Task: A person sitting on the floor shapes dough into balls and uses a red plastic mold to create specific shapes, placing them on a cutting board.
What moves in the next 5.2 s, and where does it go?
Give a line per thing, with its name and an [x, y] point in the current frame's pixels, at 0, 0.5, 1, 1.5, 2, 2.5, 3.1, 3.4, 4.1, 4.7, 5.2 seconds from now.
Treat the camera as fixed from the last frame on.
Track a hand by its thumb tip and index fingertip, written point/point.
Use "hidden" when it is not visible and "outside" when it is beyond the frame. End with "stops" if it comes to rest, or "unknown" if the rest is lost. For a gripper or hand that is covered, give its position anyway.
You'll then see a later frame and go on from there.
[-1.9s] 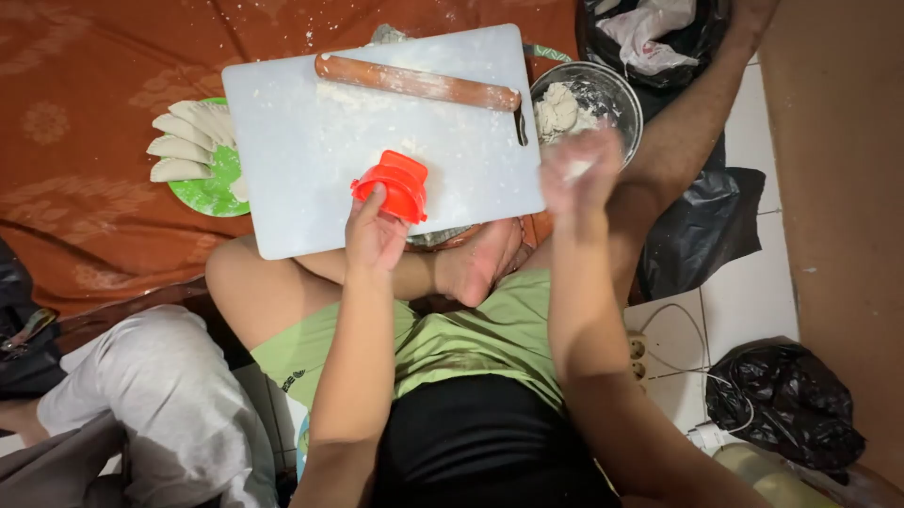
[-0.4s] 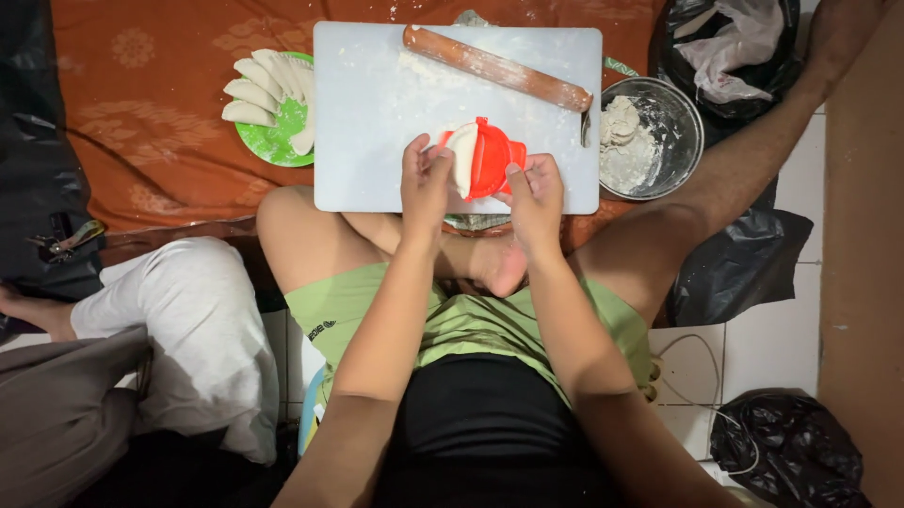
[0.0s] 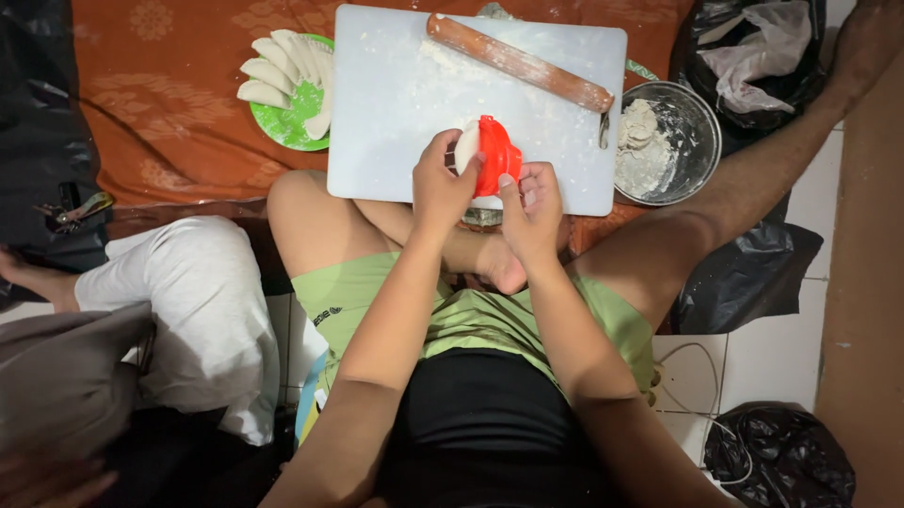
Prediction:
red plastic dumpling mold: [492, 157] [497, 146] [479, 149] [474, 147] [472, 142] [475, 142] [481, 148] [484, 145] [483, 142] [481, 141] [462, 140]
white crescent dumpling: [466, 145] [317, 132] [291, 115] [301, 117] [305, 126] [306, 127] [308, 127] [308, 127] [309, 123] [305, 121] [298, 106]
left hand: [482, 156]/[462, 133] [326, 129]/[316, 121] [297, 124]/[282, 101] [302, 141]/[301, 102] [298, 147]/[310, 130] [327, 143]/[320, 112] [332, 138]/[317, 117] [316, 141]/[311, 122] [311, 136]/[305, 116] [308, 141]/[290, 114] [457, 150]/[457, 109]
right hand: [507, 175]/[514, 173] [541, 157]/[548, 155] [528, 171]/[537, 161] [525, 164]/[532, 158] [524, 160]/[531, 155] [528, 159]/[534, 154] [529, 162]/[540, 162] [532, 159]/[540, 159] [531, 159]/[539, 159] [529, 155]/[537, 155] [514, 163]/[519, 158]

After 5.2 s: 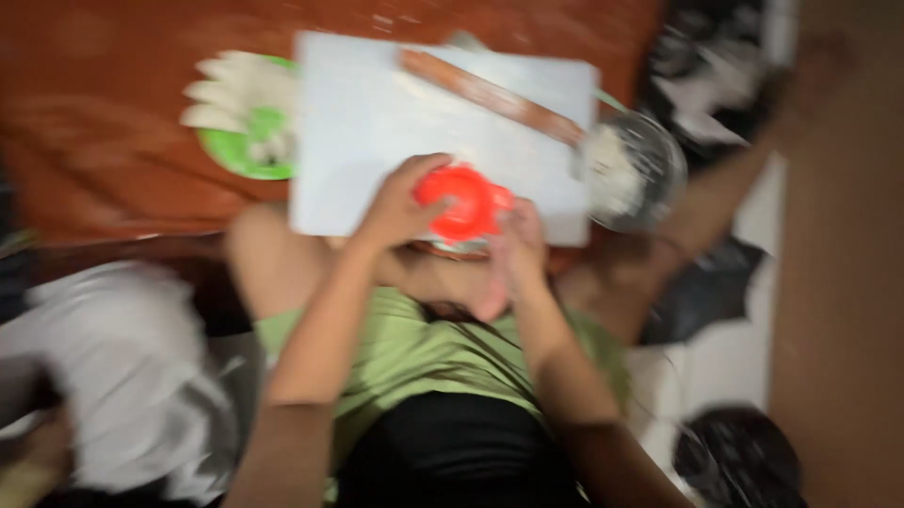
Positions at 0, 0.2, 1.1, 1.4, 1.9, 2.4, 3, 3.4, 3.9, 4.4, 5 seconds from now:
red plastic dumpling mold: [459, 202] [475, 192] [418, 103] [415, 95] [415, 101] [405, 110] [387, 110] stops
left hand: [448, 203]/[448, 162] [444, 179]/[445, 159] [395, 156]/[364, 119] [391, 154]/[360, 117] [381, 149]/[354, 118] [380, 154]/[352, 122] [387, 162]/[369, 137] [379, 157]/[359, 135] [384, 159]/[366, 135] stops
right hand: [503, 210]/[507, 205] [519, 207]/[519, 200] [586, 149]/[629, 134] [579, 151]/[601, 142] [586, 169]/[618, 144] [594, 171]/[611, 159] [588, 169]/[605, 178] [607, 177]/[625, 167] [610, 177]/[634, 174] [605, 188]/[600, 180] [595, 192]/[612, 178]

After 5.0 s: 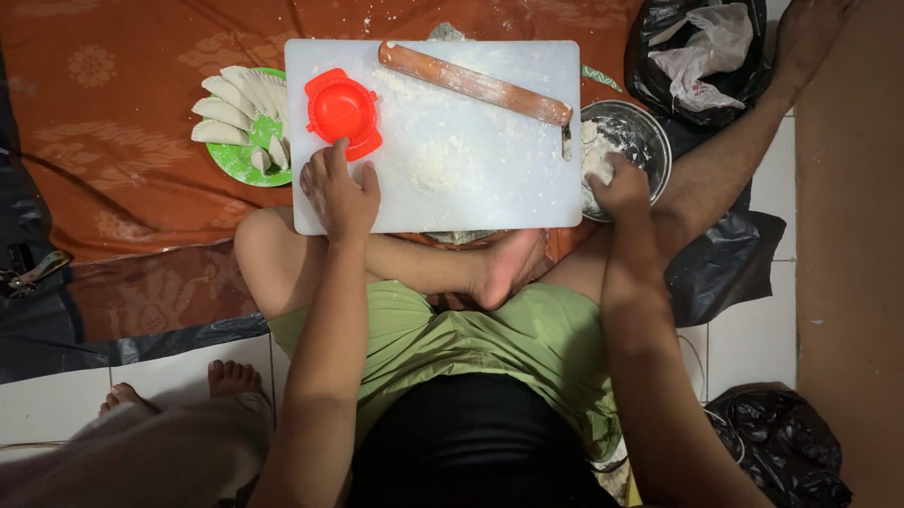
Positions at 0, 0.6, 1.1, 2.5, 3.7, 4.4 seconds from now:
right hand: [590, 175]/[607, 160] [598, 166]/[610, 156] [596, 171]/[603, 158] [596, 185]/[594, 172] [591, 175]/[611, 152] [593, 179]/[593, 175]

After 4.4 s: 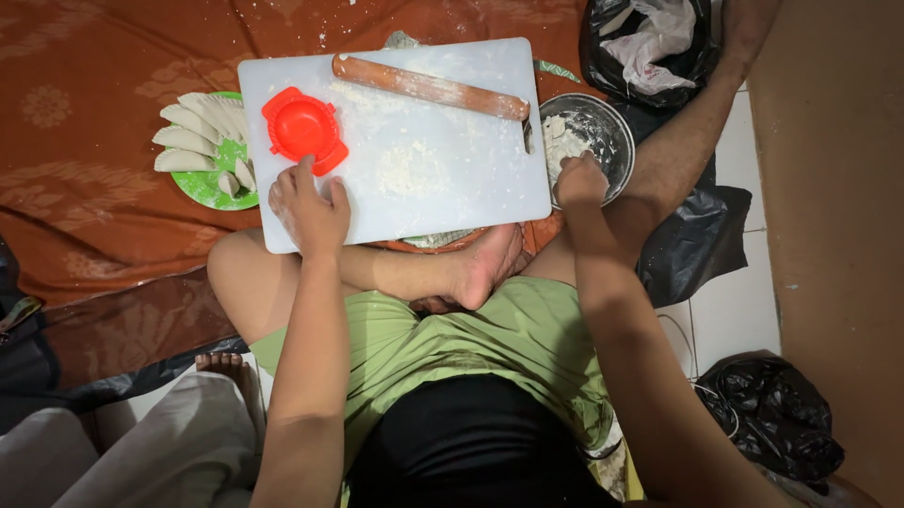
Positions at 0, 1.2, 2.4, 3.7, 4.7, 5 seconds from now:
small lump of white dough: [579, 159] [620, 152] [577, 154] [608, 145] [581, 144] [578, 140]
right hand: [564, 174]/[564, 170] [611, 154]/[627, 138] [553, 157]/[573, 141] [598, 137]/[610, 127] [575, 150]/[580, 140] [569, 139]/[577, 131]

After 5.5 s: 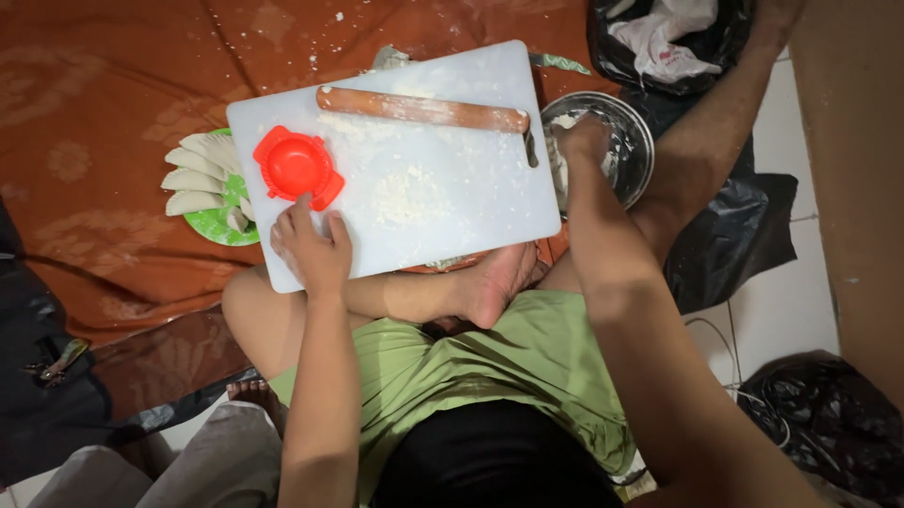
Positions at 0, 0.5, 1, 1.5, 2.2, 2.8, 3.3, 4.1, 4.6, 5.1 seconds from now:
small lump of white dough: [564, 124] [590, 143] [589, 159] [596, 145] [600, 145] [496, 215] [389, 201] [393, 211] [396, 217] [447, 214]
left hand: [337, 214]/[313, 196] [340, 216]/[315, 199] [342, 213]/[319, 194] [337, 211]/[314, 191] [340, 207]/[317, 189] [419, 234]/[413, 210] [359, 166]/[390, 193] [412, 171]/[431, 177] [361, 190]/[383, 195] [397, 174]/[411, 174]
right hand: [553, 128]/[583, 123] [619, 118]/[594, 127] [634, 127]/[593, 136] [602, 122]/[611, 111] [632, 119]/[609, 121] [527, 163]/[498, 190] [469, 191]/[422, 178] [458, 170]/[460, 196] [450, 232]/[473, 168] [439, 215]/[439, 203]

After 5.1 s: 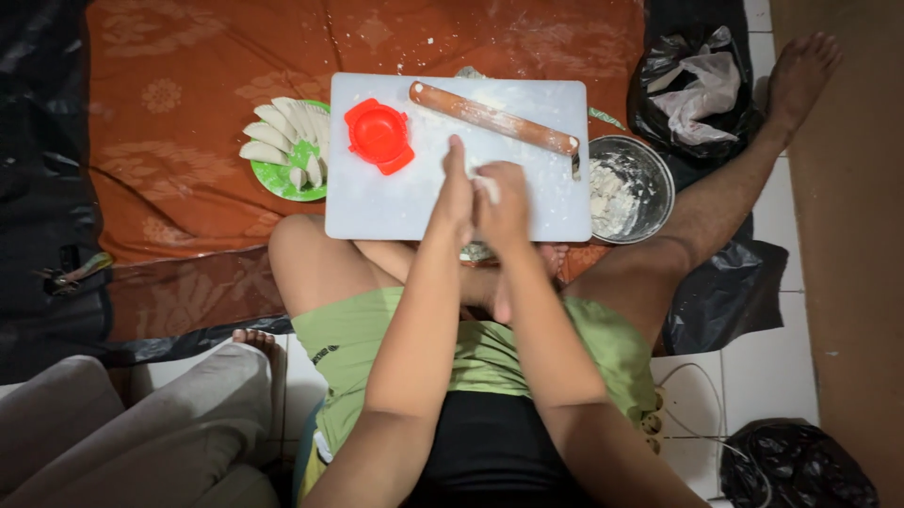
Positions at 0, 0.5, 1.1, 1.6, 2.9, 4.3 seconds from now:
small lump of white dough: [483, 186] [527, 186] [447, 180] [495, 190] [514, 185] [494, 195]
left hand: [449, 140]/[455, 152] [507, 164]/[501, 158] [433, 151]/[452, 188] [495, 146]/[493, 164] [499, 142]/[504, 158] [482, 144]/[463, 153]
right hand: [478, 182]/[479, 173] [570, 154]/[538, 163] [493, 174]/[485, 154] [518, 163]/[496, 187] [545, 156]/[505, 181] [528, 169]/[499, 191]

